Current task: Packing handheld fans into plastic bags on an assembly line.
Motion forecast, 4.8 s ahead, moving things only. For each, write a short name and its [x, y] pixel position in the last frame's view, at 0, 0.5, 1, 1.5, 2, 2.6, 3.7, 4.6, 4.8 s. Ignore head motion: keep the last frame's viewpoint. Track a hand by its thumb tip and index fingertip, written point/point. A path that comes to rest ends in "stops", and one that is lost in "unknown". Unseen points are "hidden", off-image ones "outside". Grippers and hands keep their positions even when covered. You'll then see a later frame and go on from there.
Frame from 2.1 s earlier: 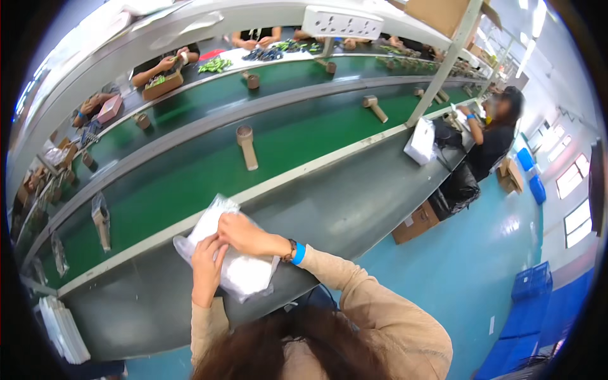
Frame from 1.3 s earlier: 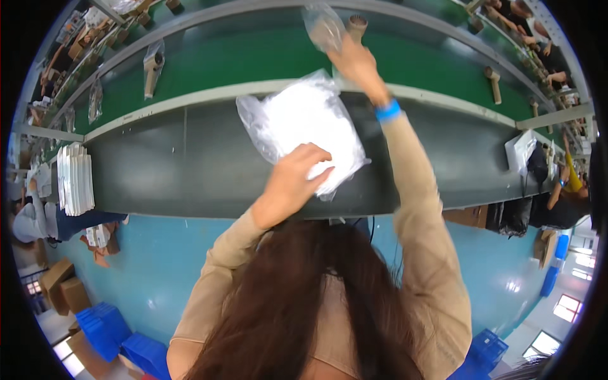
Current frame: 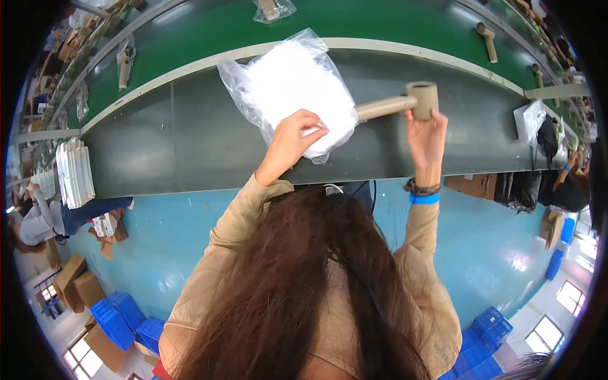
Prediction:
beige handheld fan: [407, 102] [380, 139] [403, 149] [376, 158] [346, 122] [327, 121] [343, 66] [345, 13] [345, 13]
beige handheld fan: [487, 41] [487, 41] [487, 41] [487, 41] [487, 41] [487, 41] [487, 41] [487, 41] [417, 0]
clear plastic bag: hidden hidden hidden [320, 121] [314, 106] [311, 97] [344, 64] [353, 15] [353, 15]
left hand: [326, 136]/[321, 125] [333, 142]/[325, 122] [331, 143]/[325, 138] [332, 134]/[332, 127] [316, 108]/[323, 108] [322, 96]/[324, 92] [342, 19]/[337, 10] [334, 155]/[330, 141] [334, 145]/[331, 133]
right hand: [434, 109]/[419, 92] [382, 151]/[406, 129] [409, 168]/[430, 145] [371, 178]/[405, 152] [338, 140]/[371, 106] [322, 145]/[342, 106] [363, 19]/[377, 16] outside outside

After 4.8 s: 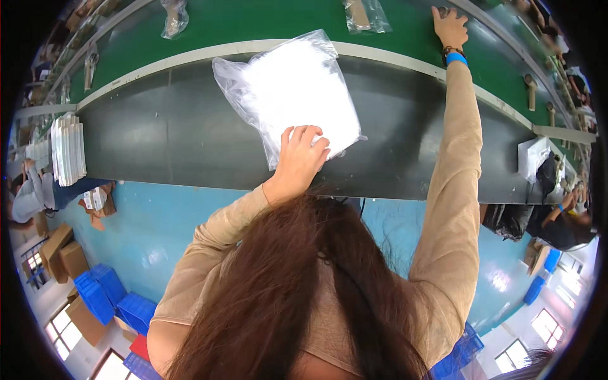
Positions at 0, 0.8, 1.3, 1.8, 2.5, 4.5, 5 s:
beige handheld fan: [444, 14] [414, 13] [431, 38] [376, 160] [332, 153] outside outside
beige handheld fan: [530, 91] [530, 91] [530, 91] [530, 91] [530, 91] [530, 91] [502, 43]
clear plastic bag: hidden hidden hidden [314, 109] [311, 112] outside [355, 1]
left hand: [329, 157]/[327, 145] [326, 150]/[328, 145] [326, 135]/[319, 127] [316, 127]/[320, 120] [311, 129]/[323, 122] [334, 168]/[333, 143] [314, 143]/[316, 136]
right hand: [435, 8]/[446, 7] [400, 9]/[408, 1] [435, 22]/[443, 13] [384, 174]/[406, 150] [327, 164]/[352, 133] outside [486, 43]/[492, 37]

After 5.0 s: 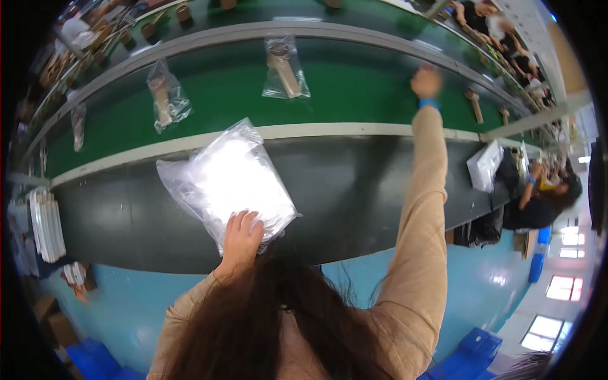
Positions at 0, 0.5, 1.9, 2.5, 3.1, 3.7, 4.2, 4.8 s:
beige handheld fan: [427, 72] [414, 80] [322, 245] [277, 243] [244, 218] [245, 201] [266, 193] [303, 68]
clear plastic bag: hidden hidden [264, 195] [261, 203] [259, 189] [264, 181] [279, 179] [305, 68]
left hand: [260, 230]/[259, 224] [260, 232]/[258, 228] [267, 213]/[270, 207] [262, 219]/[269, 216] [241, 201]/[241, 192] [230, 156]/[231, 142] [246, 151]/[249, 138] [290, 24]/[294, 24]
right hand: [418, 72]/[422, 64] [418, 70]/[429, 55] [325, 247]/[351, 226] [272, 239]/[292, 215] [263, 219]/[265, 178] [271, 182]/[276, 163] [288, 149]/[289, 128] [315, 25]/[313, 21]

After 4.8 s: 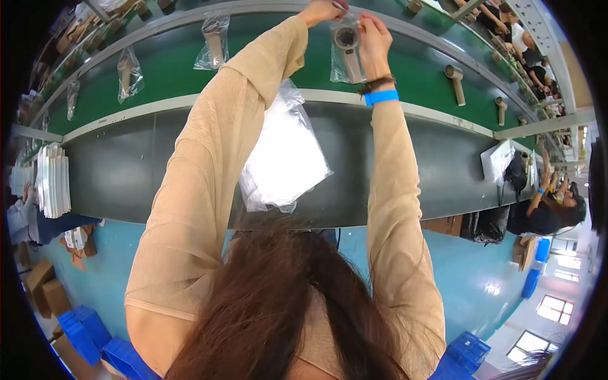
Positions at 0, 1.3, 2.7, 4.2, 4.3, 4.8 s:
beige handheld fan: [349, 49] [281, 91] stops
beige handheld fan: [455, 84] [444, 82] [356, 196] [361, 196] [358, 193] [351, 192]
clear plastic bag: [348, 51] [276, 90] stops
clear plastic bag: hidden hidden [303, 159] [307, 165] [307, 165] [315, 167]
left hand: [341, 11]/[344, 11] [304, 183]/[303, 175] [308, 169]/[307, 166] [311, 176]/[309, 172] stops
right hand: [364, 15]/[363, 12] [443, 78]/[445, 70] [353, 200]/[378, 187] [364, 202]/[382, 187] [361, 197]/[379, 184] [342, 195]/[371, 182]

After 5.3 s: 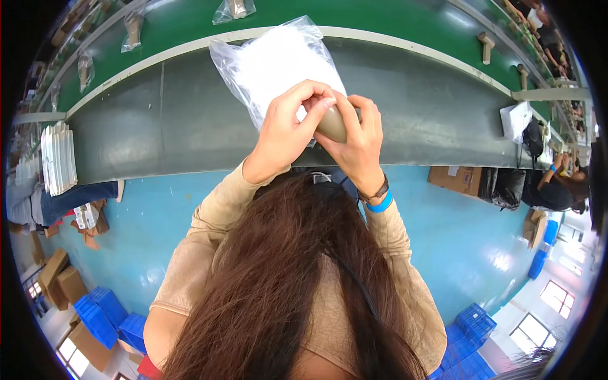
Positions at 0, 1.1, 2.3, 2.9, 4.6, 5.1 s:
beige handheld fan: [334, 122] [317, 82] outside stops
beige handheld fan: [485, 47] [485, 47] [485, 47] [469, 33] [341, 84] [341, 62]
clear plastic bag: [315, 97] [318, 83] outside stops
clear plastic bag: hidden hidden hidden hidden [319, 88] [334, 75]
left hand: [328, 101]/[330, 99] [305, 35]/[304, 35] [307, 115]/[303, 112] [317, 114]/[312, 115] [317, 69]/[323, 72] [330, 49]/[326, 46]
right hand: [320, 128]/[335, 95] [329, 45]/[328, 48] [439, 5]/[456, 2] [454, 34]/[478, 37] [343, 97]/[344, 81] [355, 53]/[351, 63]

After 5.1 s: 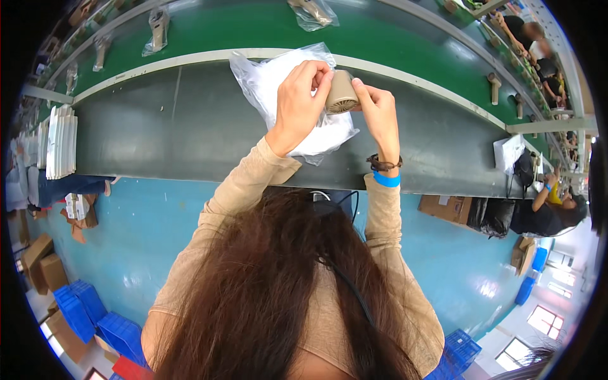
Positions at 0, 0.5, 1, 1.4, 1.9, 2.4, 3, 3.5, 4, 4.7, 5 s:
beige handheld fan: [340, 93] [353, 93] [348, 110] [341, 125] [381, 41] [371, 19] [353, 23] stops
beige handheld fan: [494, 87] [494, 87] [494, 87] [494, 87] [494, 87] [494, 87] [494, 87] [471, 55] [454, 56] [350, 143] [333, 124]
clear plastic bag: [333, 103] [349, 102] [345, 117] [340, 130] [382, 45] [367, 18] [354, 26] stops
left hand: [331, 77]/[327, 74] [343, 70]/[338, 67] [336, 76]/[331, 73] [332, 88]/[329, 87] [361, 52]/[356, 43] [311, 144]/[312, 135] [300, 144]/[296, 137] [309, 141]/[306, 139] [319, 128]/[317, 125] [332, 120]/[335, 122] [334, 107]/[336, 106]
right hand: [355, 82]/[350, 92] [380, 97]/[374, 84] [369, 94]/[361, 86] [355, 109]/[354, 111] [413, 12]/[409, 12] [379, 4]/outside [482, 87]/[483, 91] [462, 67]/[470, 62] [475, 65]/[478, 63] [331, 152]/[371, 141] [331, 143]/[348, 122]

